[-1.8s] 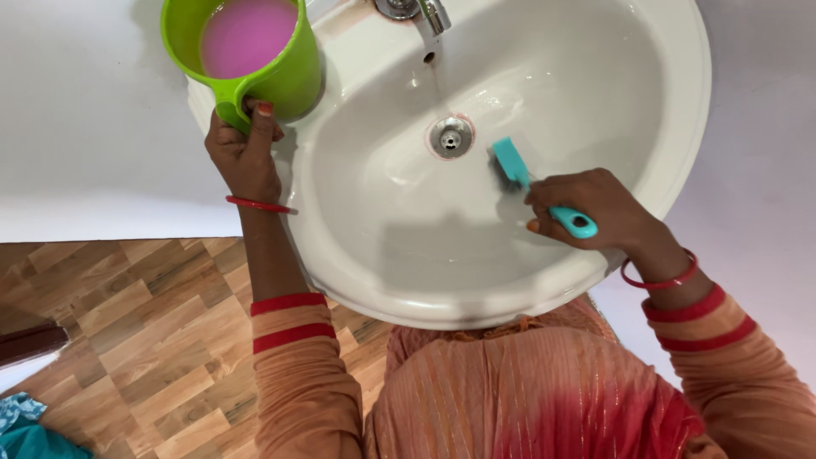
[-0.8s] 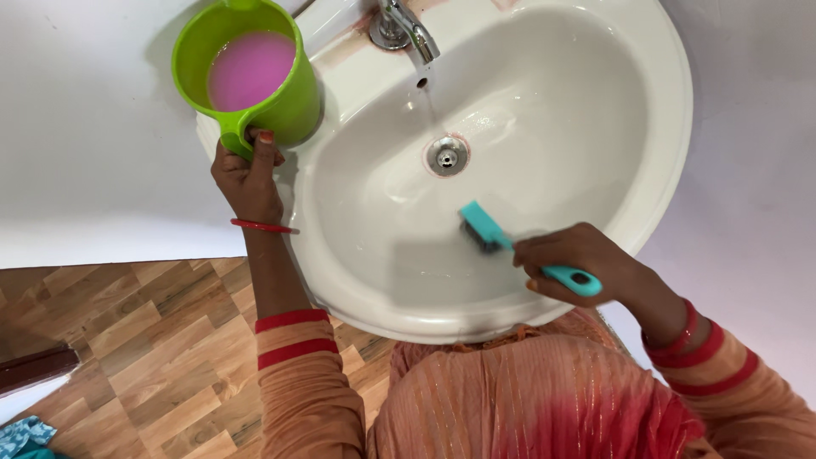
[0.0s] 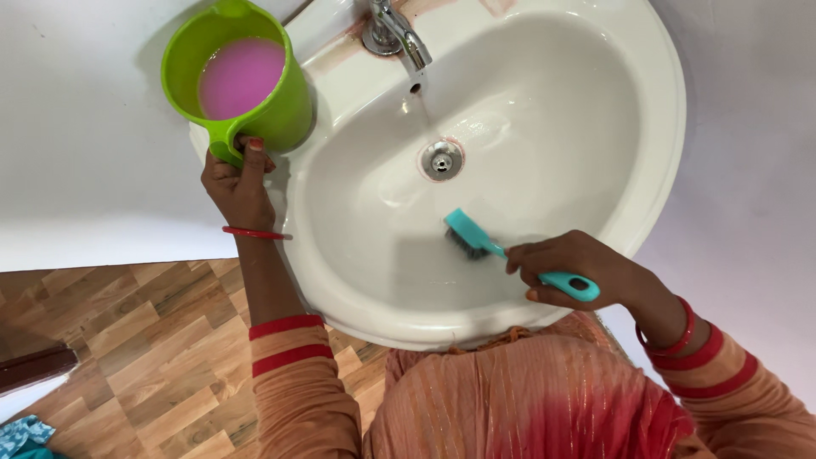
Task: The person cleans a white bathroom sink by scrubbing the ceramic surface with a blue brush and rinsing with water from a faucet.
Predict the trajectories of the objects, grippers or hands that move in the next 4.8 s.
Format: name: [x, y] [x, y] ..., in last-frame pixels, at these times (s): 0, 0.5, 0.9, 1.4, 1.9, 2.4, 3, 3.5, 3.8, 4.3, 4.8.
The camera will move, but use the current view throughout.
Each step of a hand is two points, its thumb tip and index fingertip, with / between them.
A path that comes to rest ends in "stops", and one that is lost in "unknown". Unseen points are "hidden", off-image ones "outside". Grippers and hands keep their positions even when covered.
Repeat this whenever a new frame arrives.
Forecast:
blue scrub brush: [504, 252] [496, 226] [450, 260] [442, 274] [420, 269] [424, 251] [405, 228] [395, 274] [387, 246] [396, 265] [447, 273]
left hand: [256, 137]/[252, 142] [256, 139]/[252, 143] [256, 141]/[252, 140] [265, 144]/[263, 138] [268, 144]/[266, 138] [271, 142]/[269, 139] [271, 143]/[270, 139] [272, 146]/[272, 142] [270, 146]/[269, 142] [267, 147]/[266, 141] [260, 146]/[259, 145]
right hand: [526, 280]/[528, 264] [516, 267]/[518, 253] [488, 297]/[491, 279] [476, 318]/[486, 307] [447, 314]/[451, 297] [455, 301]/[451, 281] [418, 277]/[413, 261] [419, 312]/[415, 291] [401, 284]/[397, 267] [414, 285]/[408, 272] [468, 297]/[457, 283]

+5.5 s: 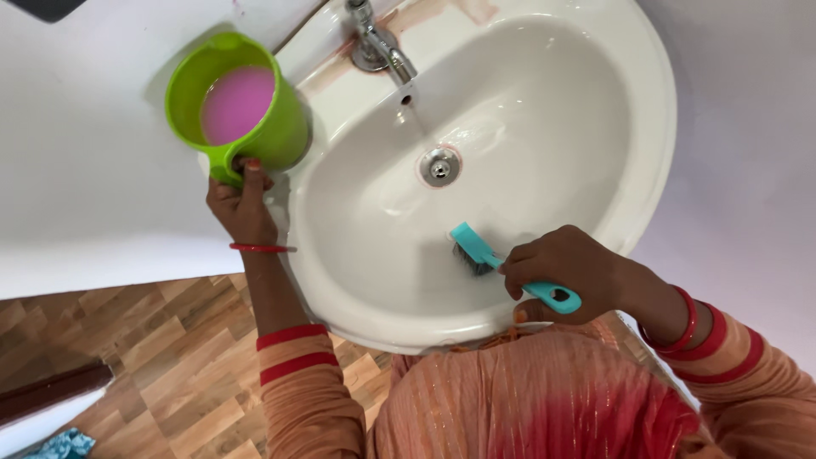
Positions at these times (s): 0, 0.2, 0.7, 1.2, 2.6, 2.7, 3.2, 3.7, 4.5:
blue scrub brush: [501, 265] [539, 187] [537, 173] [500, 201] [486, 207] [481, 204] [458, 209] [468, 169] [434, 219]
right hand: [514, 312]/[523, 288] [513, 254]/[535, 238] [505, 233]/[524, 218] [476, 257]/[487, 236] [557, 244]/[517, 207] [538, 232]/[505, 199] [491, 237]/[475, 213] [494, 210]/[479, 184] [488, 241]/[459, 214]

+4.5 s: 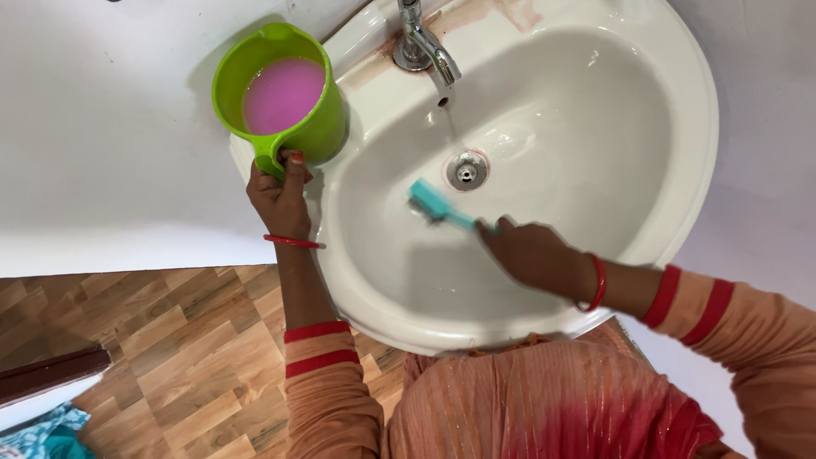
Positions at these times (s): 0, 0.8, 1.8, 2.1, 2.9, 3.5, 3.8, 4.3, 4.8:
blue scrub brush: [462, 219] [501, 184] [531, 197] [534, 182] [494, 247] [444, 231] [456, 266] [450, 239] [462, 211]
right hand: [515, 244]/[488, 216] [533, 218]/[513, 190] [574, 226]/[554, 200] [565, 214]/[557, 194] [551, 265]/[516, 238] [509, 267]/[472, 234] [505, 302]/[474, 260] [499, 271]/[468, 241] [505, 241]/[480, 216]

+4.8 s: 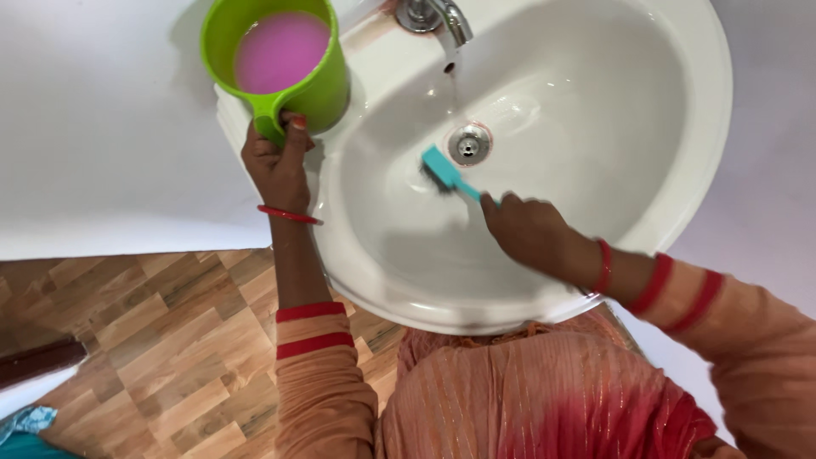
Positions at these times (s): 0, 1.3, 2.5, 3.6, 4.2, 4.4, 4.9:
blue scrub brush: [469, 191] [561, 176] [557, 123] [602, 126] [590, 164] [566, 167] [556, 195]
left hand: [298, 118]/[294, 119] [292, 110]/[284, 111] [284, 112]/[276, 110] [259, 139]/[274, 120] [257, 129]/[278, 123] [257, 127]/[280, 123] [258, 128]/[284, 126]
right hand: [513, 223]/[488, 197] [599, 209]/[579, 178] [588, 150]/[572, 124] [646, 138]/[616, 119] [634, 175]/[625, 159] [609, 184]/[604, 172] [591, 210]/[595, 203]

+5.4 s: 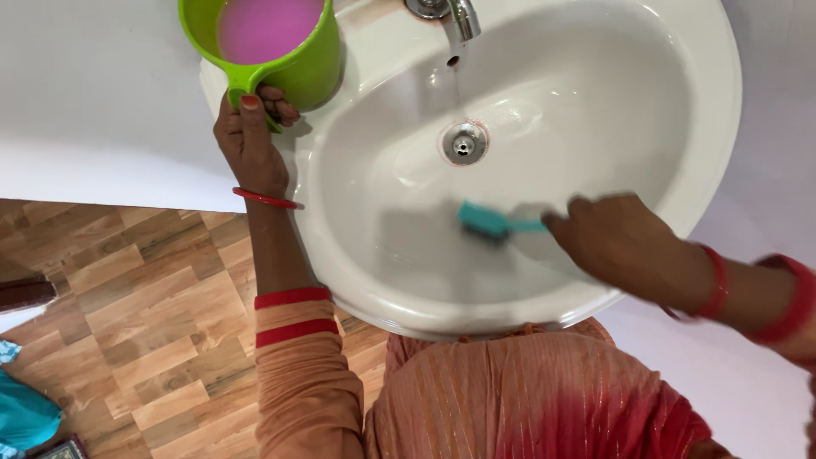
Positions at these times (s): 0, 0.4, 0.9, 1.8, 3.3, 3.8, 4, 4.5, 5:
blue scrub brush: [527, 226] [472, 225] [467, 220] [435, 223] [459, 219] [458, 204] [484, 190] [510, 189] [516, 188]
right hand: [573, 230]/[549, 206] [535, 239]/[493, 213] [522, 243]/[483, 214] [504, 252]/[457, 215] [522, 247]/[480, 214] [513, 230]/[481, 203] [523, 217]/[500, 188] [584, 221]/[539, 187] [557, 228]/[542, 198]

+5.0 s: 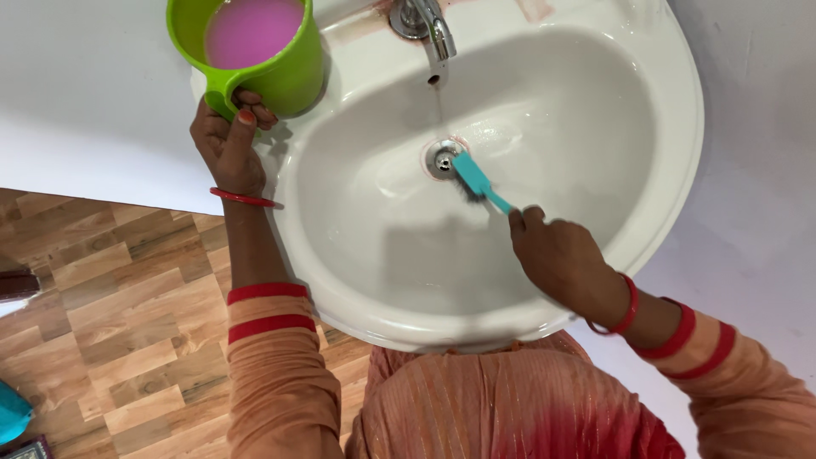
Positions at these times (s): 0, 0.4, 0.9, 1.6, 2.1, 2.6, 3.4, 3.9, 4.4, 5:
blue scrub brush: [498, 201] [498, 190] [527, 192] [509, 223] [510, 198] [498, 175] [489, 170] [495, 175] [498, 191] [523, 168]
left hand: [248, 108]/[252, 99] [241, 106]/[251, 104] [215, 93]/[252, 104] [215, 92]/[249, 98] [212, 89]/[248, 98] stops
right hand: [537, 242]/[523, 212] [526, 229]/[522, 212] [547, 228]/[554, 227] [540, 262]/[539, 250] [536, 235]/[540, 229] [533, 213]/[516, 185] [508, 214]/[510, 189] [517, 222]/[514, 197] [525, 232]/[511, 208] [545, 210]/[550, 212]

